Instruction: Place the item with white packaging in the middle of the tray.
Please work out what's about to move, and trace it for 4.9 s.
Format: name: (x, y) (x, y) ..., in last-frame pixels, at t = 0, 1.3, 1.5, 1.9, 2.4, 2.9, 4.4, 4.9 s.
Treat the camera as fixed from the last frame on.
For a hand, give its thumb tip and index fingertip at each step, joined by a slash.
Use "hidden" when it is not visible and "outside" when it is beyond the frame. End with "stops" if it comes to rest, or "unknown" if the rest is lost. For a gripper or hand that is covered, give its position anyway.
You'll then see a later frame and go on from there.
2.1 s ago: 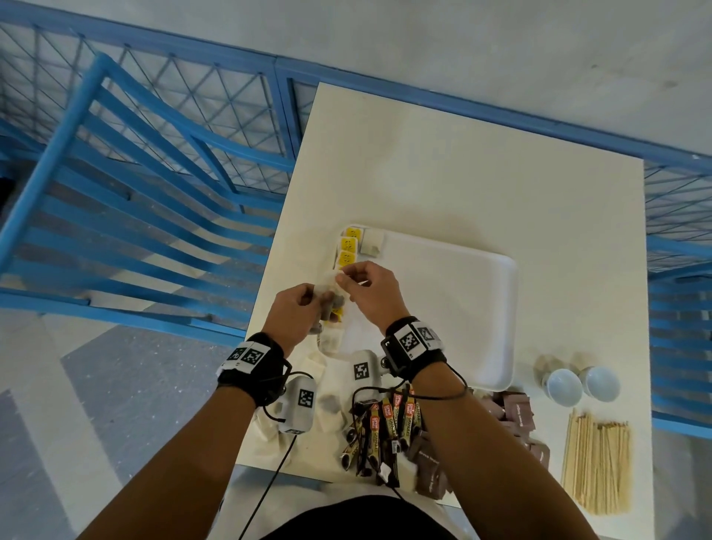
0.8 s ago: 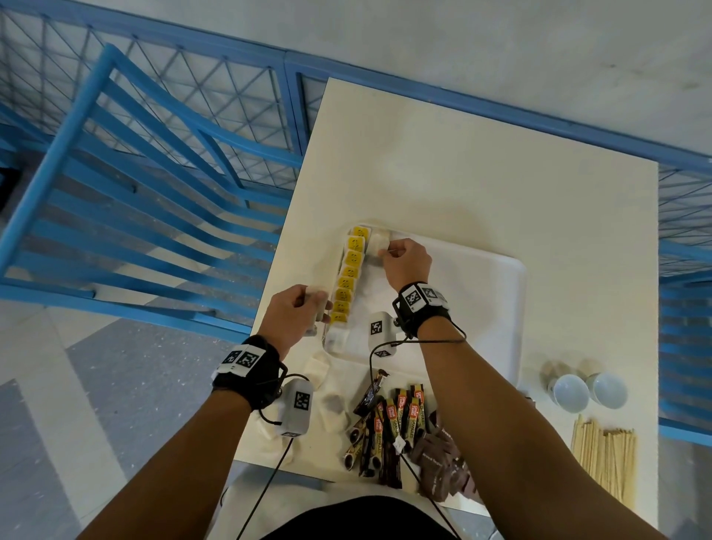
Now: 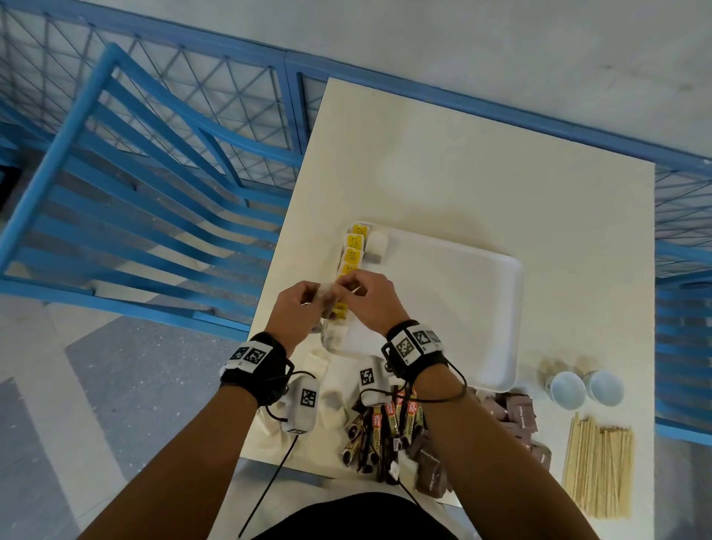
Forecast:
white tea bag: (328, 293) (372, 263) stops
white tea bag: hidden hidden hidden (313, 321) (322, 314) (334, 300) (371, 273) (370, 273)
left hand: (330, 291)/(330, 293) (317, 298)/(323, 296) (318, 297)/(323, 294) (310, 312)/(321, 296) (328, 308)/(311, 283) (329, 308)/(330, 308) (312, 305)/(318, 300) (290, 357)/(291, 353)
right hand: (335, 286)/(337, 287) (380, 257)/(383, 258) (381, 256)/(385, 259) (386, 257)/(388, 259) (331, 302)/(332, 303) (343, 286)/(344, 287) (378, 272)/(386, 268) (337, 352)/(334, 349)

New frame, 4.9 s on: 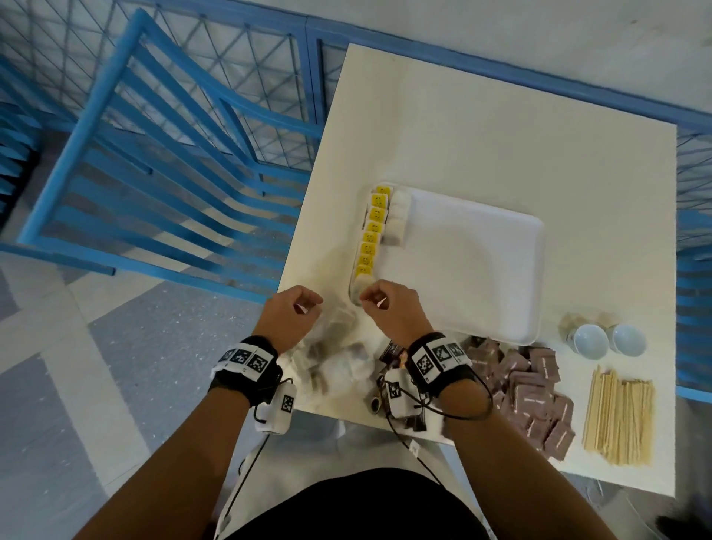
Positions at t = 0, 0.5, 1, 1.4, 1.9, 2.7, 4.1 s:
white tea bag: hidden hidden hidden (341, 321) (338, 308) (396, 242) (394, 233)
white tea bag: hidden hidden hidden hidden hidden (320, 287) (341, 273)
left hand: (319, 308)/(321, 304) (309, 355)/(306, 346) (315, 336)/(319, 327) (334, 312)/(332, 296) (340, 288)/(344, 288) (319, 271)/(320, 275) (338, 277)/(338, 272)
right hand: (365, 302)/(363, 299) (350, 365)/(351, 347) (356, 337)/(357, 324) (347, 310)/(356, 307) (349, 297)/(355, 301) (396, 242)/(400, 244) (349, 261)/(351, 261)

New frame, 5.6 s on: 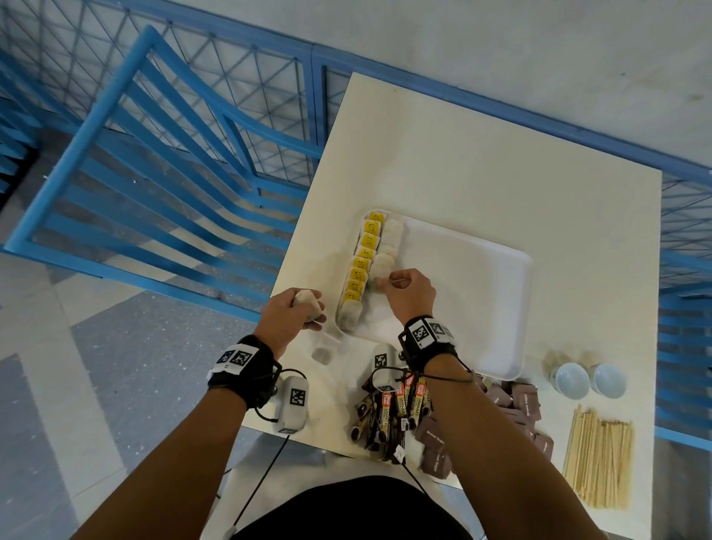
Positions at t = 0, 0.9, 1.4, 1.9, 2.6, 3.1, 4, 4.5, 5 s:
white tea bag: (307, 302) (333, 304) (379, 290) stops
left hand: (312, 311)/(319, 301) (326, 311)/(325, 311) (314, 309)/(319, 308) (312, 310)/(317, 307) (272, 376)/(276, 362) (273, 388)/(272, 377) (313, 351)/(317, 346) (300, 346)/(303, 336) (302, 341)/(300, 343)
right hand: (379, 278)/(391, 278) (336, 297)/(342, 292) (382, 290)/(385, 291) (381, 286)/(389, 283) (295, 385)/(301, 376) (293, 413)/(299, 401) (322, 359)/(328, 333) (338, 339)/(335, 334) (330, 347)/(332, 335)

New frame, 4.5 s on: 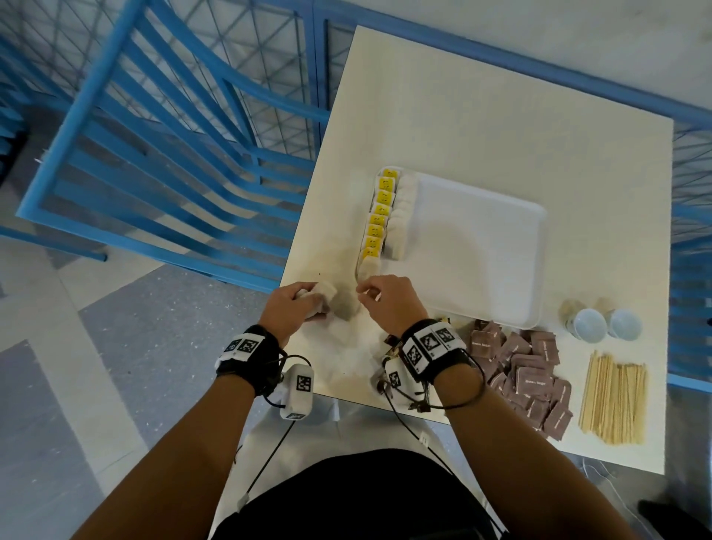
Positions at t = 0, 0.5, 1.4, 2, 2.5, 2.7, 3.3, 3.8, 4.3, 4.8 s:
white tea bag: hidden (341, 303) (369, 269) (402, 250) (400, 251) (403, 246) (403, 246) (403, 246) (403, 246) hidden
white tea bag: hidden hidden hidden (345, 260) (348, 263) (349, 264) (362, 258) (397, 258) (391, 265) (391, 264)
left hand: (323, 302)/(324, 293) (324, 298)/(322, 299) (360, 271)/(358, 273) (349, 260)/(345, 244) (349, 259)/(349, 261) (350, 259)/(348, 262) (356, 261)/(357, 264) (353, 266)/(354, 268) (349, 278)/(346, 269) (349, 281)/(352, 275)
right hand: (361, 293)/(357, 289) (353, 301)/(353, 291) (368, 271)/(371, 264) (400, 256)/(402, 257) (400, 254)/(403, 254) (402, 253)/(411, 248) (373, 250)/(373, 252) (402, 260)/(405, 261) (396, 265)/(398, 260) (396, 262)/(400, 260)

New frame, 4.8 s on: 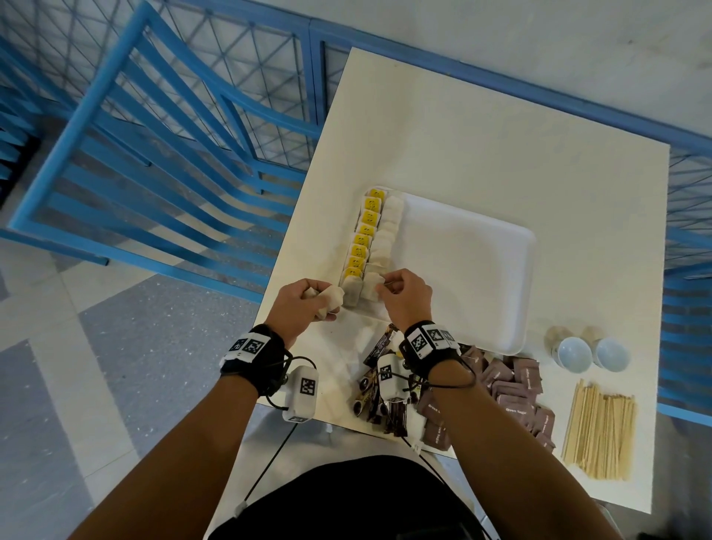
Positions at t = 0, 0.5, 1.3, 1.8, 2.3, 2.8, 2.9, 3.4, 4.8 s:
white tea bag: (332, 298) (334, 298) (356, 285) (370, 291) (369, 293) hidden hidden hidden hidden
white tea bag: hidden hidden hidden hidden hidden (326, 303) (332, 299) (349, 294) (369, 297)
left hand: (328, 301)/(331, 296) (330, 295)/(329, 294) (335, 293)/(336, 295) (326, 300)/(329, 294) (316, 310)/(329, 294) (334, 301)/(328, 286) (336, 299)/(333, 294) (335, 297)/(333, 301) (328, 297)/(332, 298)
right hand: (378, 284)/(382, 281) (383, 281)/(390, 279) (359, 291)/(364, 288) (375, 295)/(378, 292) (379, 286)/(383, 283) (328, 292)/(334, 293) (332, 290)/(338, 292) (347, 282)/(354, 269) (365, 308)/(379, 303)

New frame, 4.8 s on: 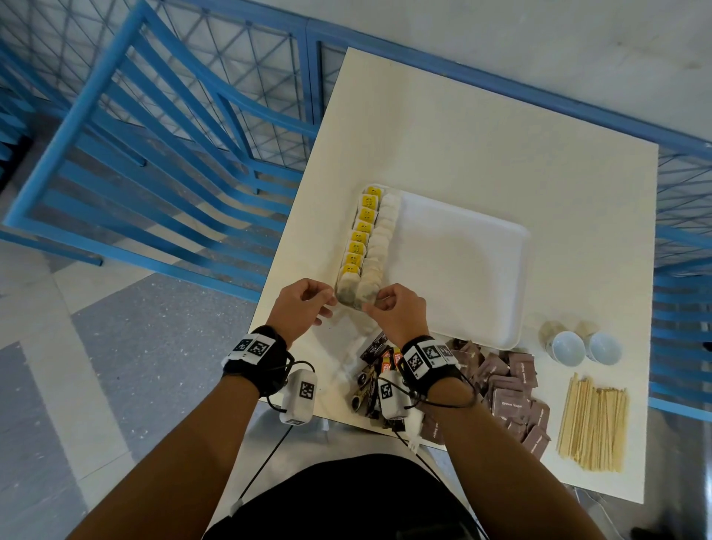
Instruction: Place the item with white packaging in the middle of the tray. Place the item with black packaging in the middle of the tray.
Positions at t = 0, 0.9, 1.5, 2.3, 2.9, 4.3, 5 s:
bunch of black stick sachets: hidden (378, 344) (384, 336) (383, 324) (413, 297) (398, 255) (405, 248)
black stick sachet: hidden hidden (416, 350) (416, 337) (425, 296) (424, 261) (444, 255)
left hand: (325, 293)/(329, 294) (354, 317)/(357, 316) (384, 345)/(378, 336) (382, 331)/(379, 323) (433, 303)/(426, 302) (427, 261)/(412, 266) (427, 242)/(427, 254)
right hand: (363, 304)/(377, 299) (410, 322)/(406, 319) (403, 362)/(431, 349) (409, 341)/(415, 345) (424, 309)/(431, 292) (427, 275)/(432, 265) (439, 260)/(440, 248)

